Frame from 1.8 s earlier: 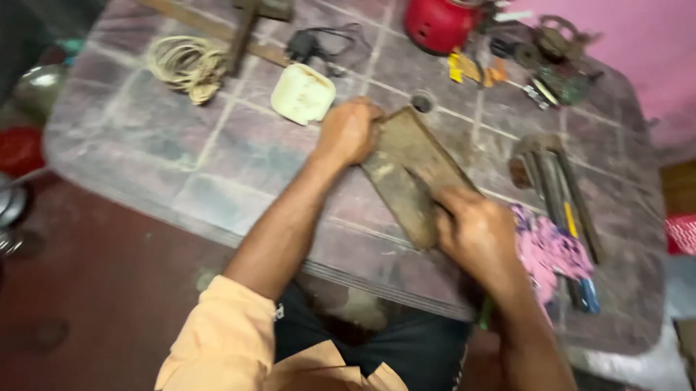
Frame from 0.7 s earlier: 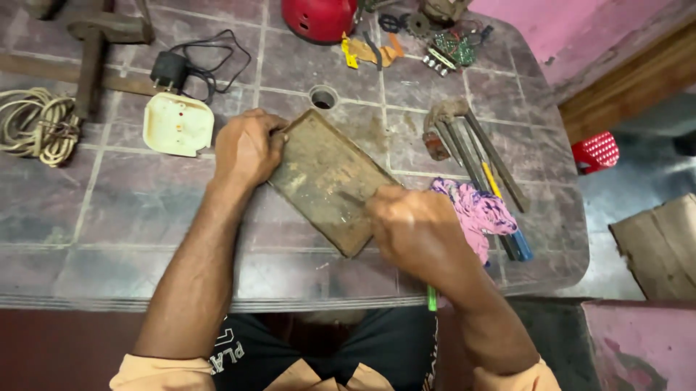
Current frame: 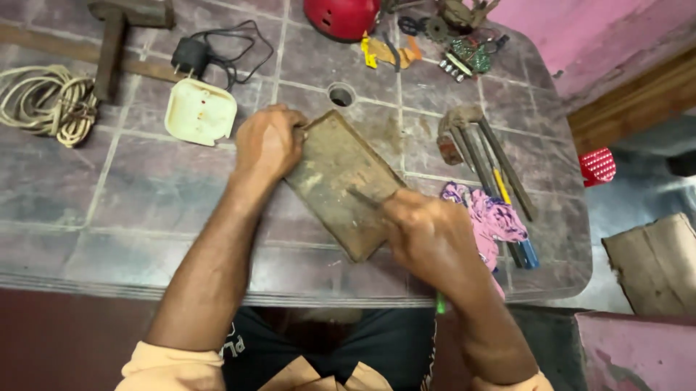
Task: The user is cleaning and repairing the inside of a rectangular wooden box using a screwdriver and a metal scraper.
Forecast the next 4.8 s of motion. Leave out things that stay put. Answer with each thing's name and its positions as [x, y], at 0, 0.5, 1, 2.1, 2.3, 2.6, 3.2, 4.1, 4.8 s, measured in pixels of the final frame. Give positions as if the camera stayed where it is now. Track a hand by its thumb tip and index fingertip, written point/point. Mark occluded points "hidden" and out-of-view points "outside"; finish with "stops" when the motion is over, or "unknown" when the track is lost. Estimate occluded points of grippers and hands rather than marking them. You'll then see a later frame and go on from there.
black-handled screwdriver: [377, 206] [361, 182] [368, 200] [353, 187] [366, 216] [358, 215] [345, 187] [364, 208] [367, 208]
right hand: [390, 218]/[385, 211] [373, 201]/[366, 193] [379, 218]/[373, 209] [363, 207]/[357, 196] [377, 229]/[366, 224] [377, 235]/[363, 221] [359, 212]/[350, 201] [369, 224]/[362, 215] [371, 226]/[364, 215]

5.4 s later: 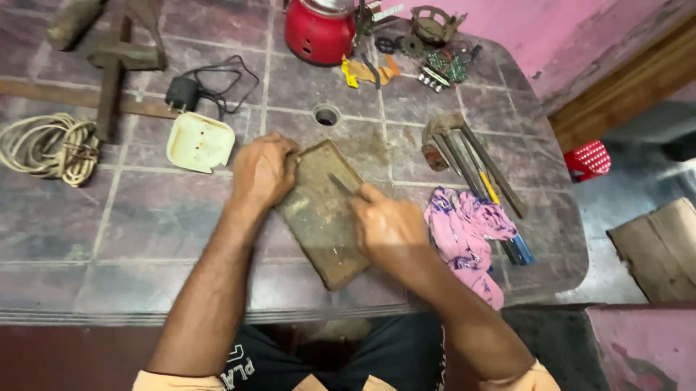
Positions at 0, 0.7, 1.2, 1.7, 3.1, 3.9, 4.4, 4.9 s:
black-handled screwdriver: [351, 194] [347, 195] [343, 203] [351, 219] [350, 239] [344, 239] [326, 207] [340, 214]
right hand: [360, 213]/[353, 206] [363, 216]/[351, 202] [356, 221]/[348, 212] [358, 243]/[347, 230] [362, 252]/[353, 247] [356, 252]/[352, 250] [339, 223]/[332, 215] [351, 231]/[340, 221]

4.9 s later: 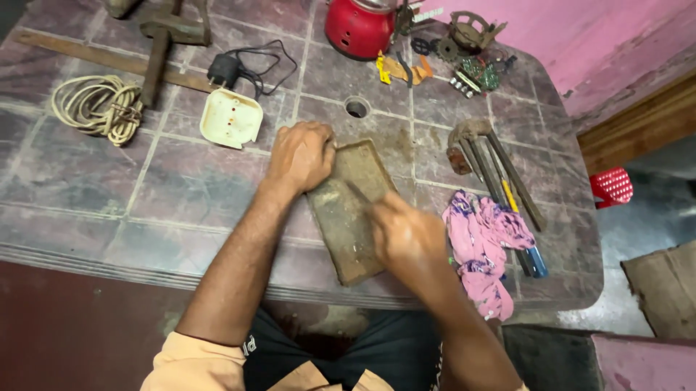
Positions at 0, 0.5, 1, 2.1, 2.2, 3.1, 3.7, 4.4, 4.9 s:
rusty rectangular shallow box: [355, 211] [355, 206] [358, 208] [357, 210] [361, 212] [358, 208] [354, 163] [353, 165] [378, 127]
black-handled screwdriver: [368, 203] [369, 194] [401, 206] [399, 220] [394, 233] [357, 245] [461, 228] [381, 164] [403, 152]
left hand: [331, 143]/[328, 135] [332, 147]/[330, 142] [331, 142]/[328, 138] [327, 150]/[326, 142] [328, 141]/[326, 136] [334, 148]/[324, 145] [308, 112]/[302, 113] [332, 123]/[314, 80] [357, 143]/[354, 134]
right hand: [376, 220]/[366, 210] [381, 211]/[371, 199] [403, 215]/[398, 196] [400, 230]/[399, 208] [402, 249]/[399, 223] [369, 259]/[367, 245] [457, 248]/[472, 228] [385, 180]/[380, 165] [404, 165]/[400, 152]

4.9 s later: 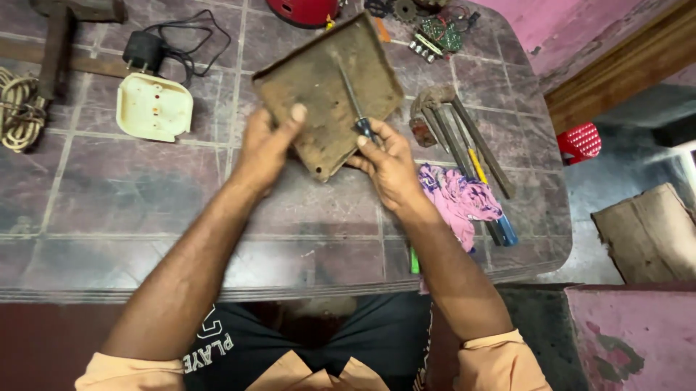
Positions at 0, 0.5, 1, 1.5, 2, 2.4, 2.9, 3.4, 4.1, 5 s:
rusty rectangular shallow box: [329, 96] [298, 84] [309, 92] [309, 89] [321, 81] [311, 82] [311, 81] [311, 84] [311, 84] [313, 89]
black-handled screwdriver: [361, 123] [389, 143] [361, 142] [358, 142] [353, 157] [332, 169] [325, 166] [323, 165] [335, 148] [340, 148]
left hand: [306, 116]/[305, 106] [256, 97]/[253, 81] [281, 118]/[274, 94] [275, 124]/[273, 92] [286, 123]/[279, 112] [286, 122]/[279, 102] [286, 124]/[279, 90] [288, 126]/[283, 88] [284, 122]/[276, 114] [283, 125]/[280, 97]
right hand: [362, 137]/[358, 123] [399, 134]/[391, 114] [377, 154]/[358, 138] [370, 142]/[359, 139] [355, 168]/[336, 163] [350, 173]/[329, 163] [346, 178]/[329, 159] [349, 177]/[325, 154] [349, 168]/[332, 145] [353, 161]/[336, 144]

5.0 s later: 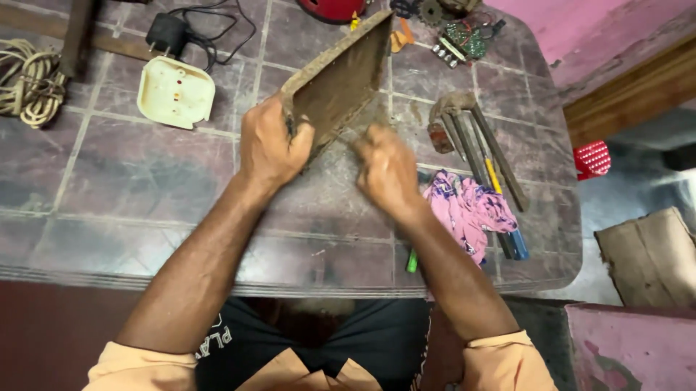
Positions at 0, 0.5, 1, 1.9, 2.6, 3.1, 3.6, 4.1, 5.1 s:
rusty rectangular shallow box: [337, 85] [334, 76] [353, 114] [351, 117] [352, 116] [362, 125] [355, 119] [364, 120] [368, 117]
black-handled screwdriver: [357, 146] [351, 151] [359, 161] [361, 167] [354, 166] [365, 175] [359, 167] [330, 165] [357, 165]
left hand: [303, 119]/[303, 90] [305, 117]/[301, 98] [301, 109]/[295, 70] [298, 92]/[301, 83] [298, 91]/[303, 82] [302, 94]/[302, 83] [298, 94]/[301, 81] [305, 95]/[309, 84] [309, 101]/[305, 93]
right hand: [369, 160]/[353, 142] [365, 167]/[350, 150] [373, 167]/[350, 155] [363, 178]/[345, 167] [362, 180]/[342, 163] [372, 183]/[349, 168] [366, 177]/[341, 161] [340, 179]/[319, 163] [362, 175]/[342, 162]

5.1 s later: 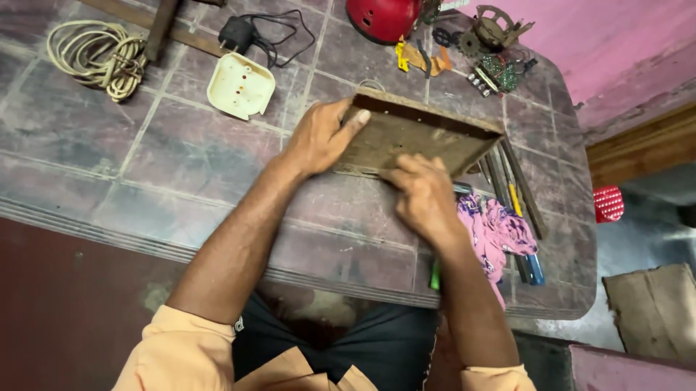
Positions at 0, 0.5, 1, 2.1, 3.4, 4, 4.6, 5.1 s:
black-handled screwdriver: [396, 178] [405, 179] [409, 180] [373, 178] [379, 184] [629, 237] [466, 219] [415, 217]
left hand: [364, 115]/[358, 109] [366, 118]/[356, 114] [367, 116]/[359, 115] [365, 116]/[354, 116] [368, 122]/[361, 110] [367, 122]/[365, 113] [374, 124]/[379, 109] [377, 126]/[378, 112]
right hand: [399, 188]/[382, 174] [411, 188]/[390, 170] [418, 188]/[395, 174] [380, 195]/[358, 169] [384, 188]/[365, 171] [576, 202]/[622, 175] [441, 197]/[437, 190] [393, 204]/[397, 194]

